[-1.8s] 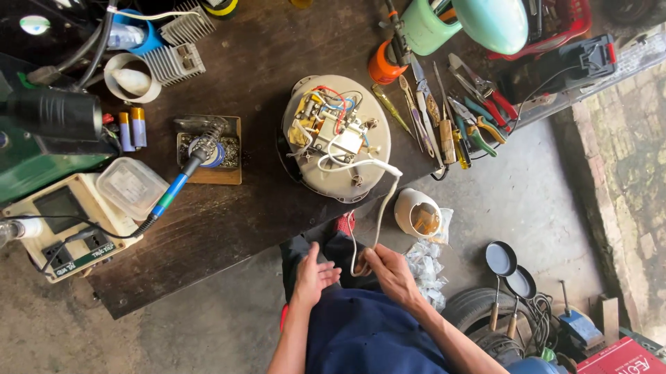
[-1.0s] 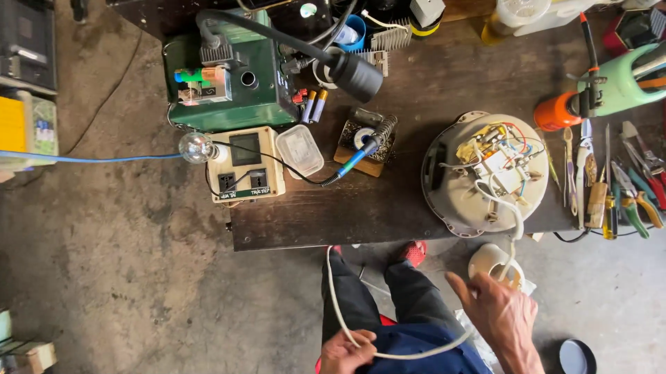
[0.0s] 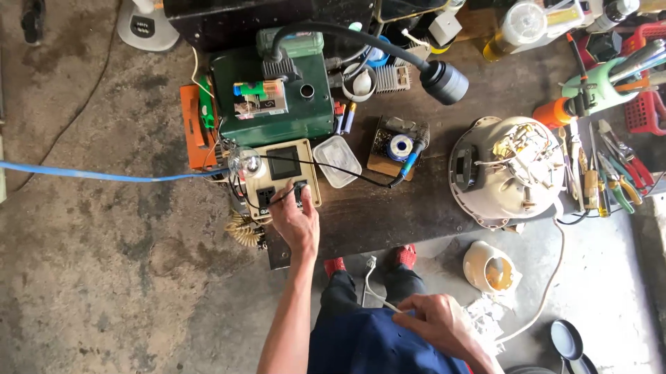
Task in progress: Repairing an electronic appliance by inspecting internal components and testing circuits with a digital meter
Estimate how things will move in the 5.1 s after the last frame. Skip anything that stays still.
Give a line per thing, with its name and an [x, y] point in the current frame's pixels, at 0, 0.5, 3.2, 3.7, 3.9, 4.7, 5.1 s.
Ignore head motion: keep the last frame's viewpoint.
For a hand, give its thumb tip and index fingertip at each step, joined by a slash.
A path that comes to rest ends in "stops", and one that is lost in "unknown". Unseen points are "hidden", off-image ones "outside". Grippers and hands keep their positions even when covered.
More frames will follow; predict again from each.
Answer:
white power cord with plug: [401, 311] [398, 305] [359, 298] [314, 250] [323, 251] [337, 256] [341, 256]
blue-handled soldering iron: [410, 162] [410, 162] [384, 117] [391, 103] stops
soldering stand tray with solder spool: [399, 148] [399, 148] [382, 126] [396, 122] stops
black power plug: [299, 188] [272, 253] hidden hidden hidden hidden hidden
left hand: [304, 189]/[290, 182] [265, 239]/[271, 236] [270, 287]/[257, 290] [271, 224]/[255, 223] [269, 205]/[261, 207] [270, 194]/[263, 199] [273, 193]/[269, 195]
right hand: [395, 318]/[399, 318] [402, 312]/[409, 317] [388, 132]/[437, 111] [406, 243]/[422, 220] [419, 293]/[423, 275] [461, 287]/[463, 274] [467, 284]/[467, 273]

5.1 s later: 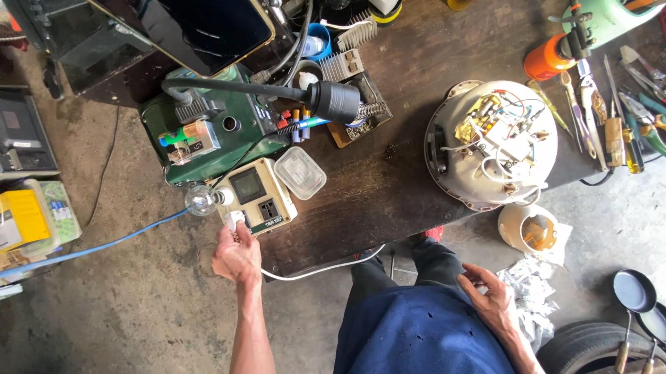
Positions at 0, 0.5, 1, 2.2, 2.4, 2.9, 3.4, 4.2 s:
white power cord with plug: [317, 271] [317, 274] [350, 256] stops
oval control panel with red digital display: [437, 152] [437, 152] [437, 152] [437, 152] [436, 153] [435, 146] [428, 162] [432, 176]
left hand: [240, 223]/[236, 225] [240, 225]/[239, 231] [292, 244]/[274, 240] [229, 228]/[227, 219] [228, 229]/[227, 217] [223, 234]/[223, 226] [314, 258]/[303, 245] [443, 204]/[424, 139]
right hand: [460, 279]/[463, 266] [452, 273]/[455, 262] [442, 268]/[443, 257] [439, 207]/[443, 198] [438, 186]/[440, 179] [430, 172]/[430, 181] [432, 189]/[430, 193] [449, 201]/[444, 207]

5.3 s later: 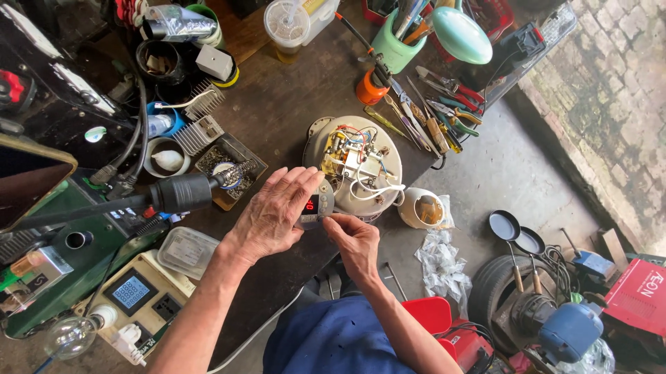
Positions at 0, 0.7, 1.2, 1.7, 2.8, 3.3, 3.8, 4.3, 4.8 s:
left hand: [297, 228]/[322, 175] [295, 224]/[321, 175] [293, 225]/[314, 174] [294, 227]/[314, 176] [279, 201]/[337, 173] [282, 199]/[333, 174] [282, 197]/[330, 174] stops
right hand: [324, 221]/[325, 218] [322, 219]/[326, 222] [320, 220]/[326, 223] [322, 221]/[326, 223] [330, 187]/[332, 182] [327, 195]/[334, 186] [326, 196]/[334, 191] stops

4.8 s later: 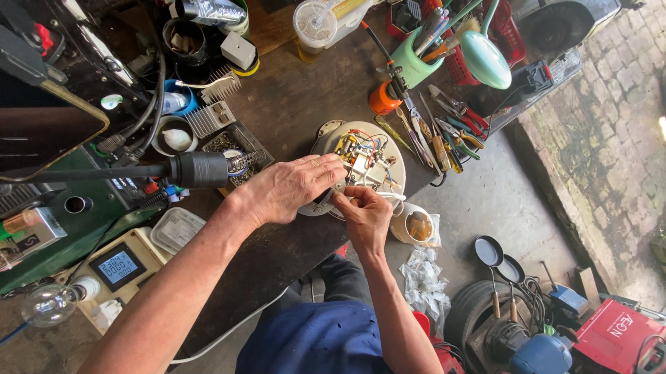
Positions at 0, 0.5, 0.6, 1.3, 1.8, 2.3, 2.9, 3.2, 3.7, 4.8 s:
left hand: [288, 191]/[338, 174] [286, 191]/[337, 174] [285, 191]/[336, 175] [286, 191]/[337, 177] [286, 190]/[336, 177] [284, 192]/[337, 178] [287, 192]/[343, 175] [289, 194]/[343, 175] [291, 195]/[342, 174] [295, 196]/[313, 164]
right hand: [333, 195]/[340, 193] [335, 194]/[340, 192] [338, 192]/[340, 191] [339, 190]/[341, 194] [339, 191]/[342, 195] [339, 190]/[341, 194] [338, 190]/[340, 194] [339, 190]/[341, 194] [341, 207]/[349, 199] [305, 212]/[359, 165]

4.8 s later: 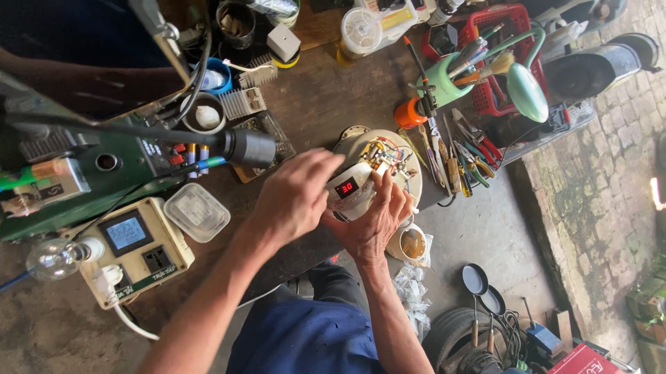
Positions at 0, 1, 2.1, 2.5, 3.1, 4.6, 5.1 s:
oval control panel with red digital display: [349, 187] [335, 183] [343, 188] stops
left hand: [320, 190]/[344, 162] [310, 191]/[307, 183] [324, 204]/[312, 179] [326, 201]/[309, 175] [326, 201]/[311, 173] [324, 199]/[310, 175] [323, 201]/[314, 170]
right hand: [323, 208]/[388, 170] [339, 205]/[363, 165] [363, 194]/[371, 171] [363, 194]/[369, 173] [362, 192]/[369, 172] [365, 189]/[371, 182] [367, 187]/[372, 180]

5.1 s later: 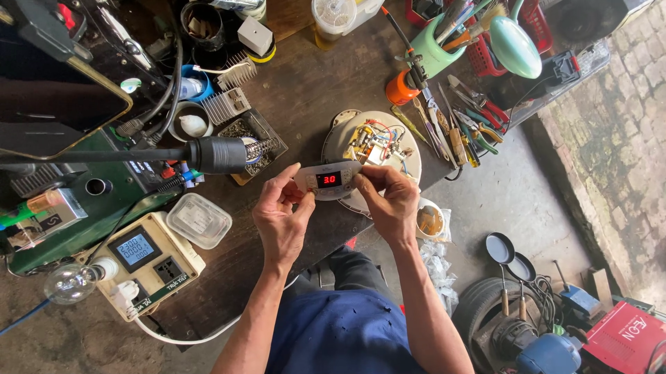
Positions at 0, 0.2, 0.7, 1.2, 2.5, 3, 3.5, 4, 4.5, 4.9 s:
oval control panel with red digital display: [329, 180] [327, 180] [329, 176] [330, 172] [335, 176] [336, 176] [337, 172] [344, 172] stops
left hand: [311, 197]/[295, 167] [312, 196]/[296, 166] [319, 202]/[297, 154] [322, 193]/[312, 148] [325, 198]/[319, 154] [327, 197]/[320, 156] [333, 191]/[321, 154] [331, 187]/[326, 153] stops
right hand: [352, 176]/[357, 168] [350, 176]/[356, 169] [352, 174]/[357, 168] [347, 184]/[359, 166] [353, 184]/[362, 170] [355, 186]/[362, 170] [343, 187]/[374, 151] [333, 189]/[372, 151] stops

